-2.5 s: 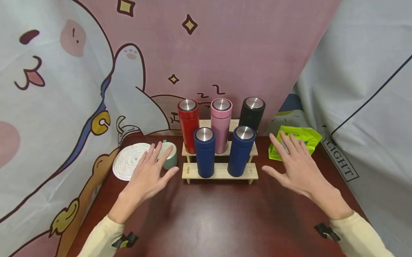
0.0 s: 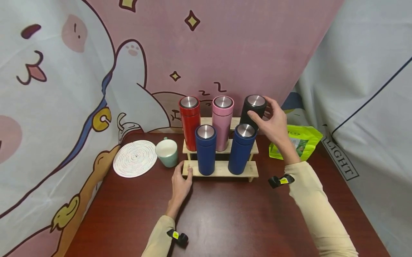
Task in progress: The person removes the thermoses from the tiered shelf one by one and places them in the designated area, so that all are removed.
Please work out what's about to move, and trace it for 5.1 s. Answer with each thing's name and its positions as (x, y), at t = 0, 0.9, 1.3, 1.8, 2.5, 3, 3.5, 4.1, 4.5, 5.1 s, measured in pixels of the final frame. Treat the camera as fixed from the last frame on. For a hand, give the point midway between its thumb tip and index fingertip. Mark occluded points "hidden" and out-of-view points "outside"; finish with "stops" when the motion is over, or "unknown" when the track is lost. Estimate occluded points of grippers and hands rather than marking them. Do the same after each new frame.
black thermos: (250, 119) (265, 124) (278, 129) (300, 137) (329, 151) (340, 161) (343, 166) (345, 165) stops
right hand: (261, 104) (276, 105) (294, 109) (318, 117) (348, 133) (363, 144) (365, 149) (366, 151) (373, 143) (347, 122)

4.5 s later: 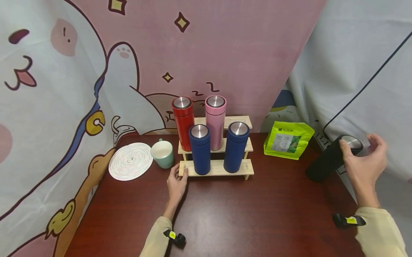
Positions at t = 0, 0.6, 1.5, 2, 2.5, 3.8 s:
right hand: (362, 137) (336, 117) (283, 98) (257, 92) (236, 93) (222, 104)

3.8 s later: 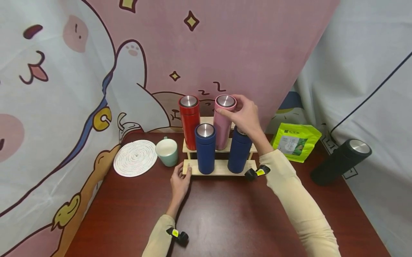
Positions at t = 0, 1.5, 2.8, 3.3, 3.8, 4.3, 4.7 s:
pink thermos: (223, 123) (263, 116) (300, 140) (305, 151) (306, 157) stops
right hand: (229, 103) (273, 95) (318, 121) (325, 134) (327, 142) (330, 145) (329, 145)

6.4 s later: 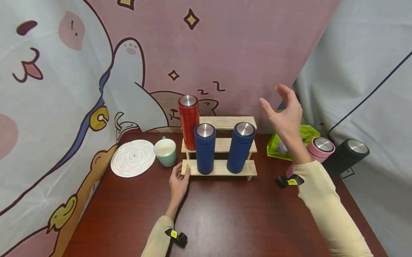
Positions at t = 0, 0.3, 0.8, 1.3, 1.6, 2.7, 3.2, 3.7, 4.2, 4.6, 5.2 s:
red thermos: (189, 122) (189, 122) (189, 122) (189, 122) (189, 122) (195, 120) (206, 112) (223, 109) (242, 107) (257, 106) (276, 120)
right hand: (274, 93) (256, 89) (228, 87) (206, 94) (198, 98) (201, 102) (212, 93) (232, 86) (253, 84) (271, 85) (292, 94)

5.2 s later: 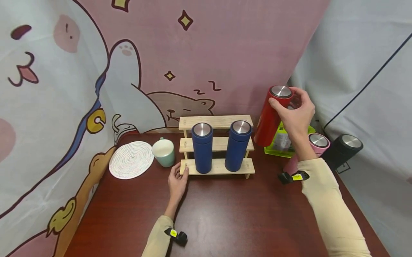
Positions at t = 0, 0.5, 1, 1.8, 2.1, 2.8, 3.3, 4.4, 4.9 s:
red thermos: (271, 117) (278, 132) (278, 150) (278, 155) (278, 156) (283, 149) stops
dark blue thermos: (238, 146) (238, 146) (238, 146) (238, 146) (238, 146) (238, 146) (238, 146) (238, 147) (246, 149)
right hand: (286, 92) (293, 110) (293, 130) (292, 141) (293, 141) (282, 125) (260, 123) (246, 131) (257, 134)

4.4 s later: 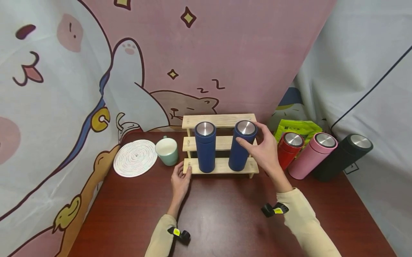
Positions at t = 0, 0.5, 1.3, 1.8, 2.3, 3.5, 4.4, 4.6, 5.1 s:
dark blue thermos: (241, 146) (250, 149) (270, 160) (285, 167) (304, 172) (342, 177) (342, 177) (342, 177) (338, 178)
right hand: (250, 131) (261, 134) (285, 145) (302, 152) (324, 157) (370, 162) (369, 163) (373, 160) (362, 145)

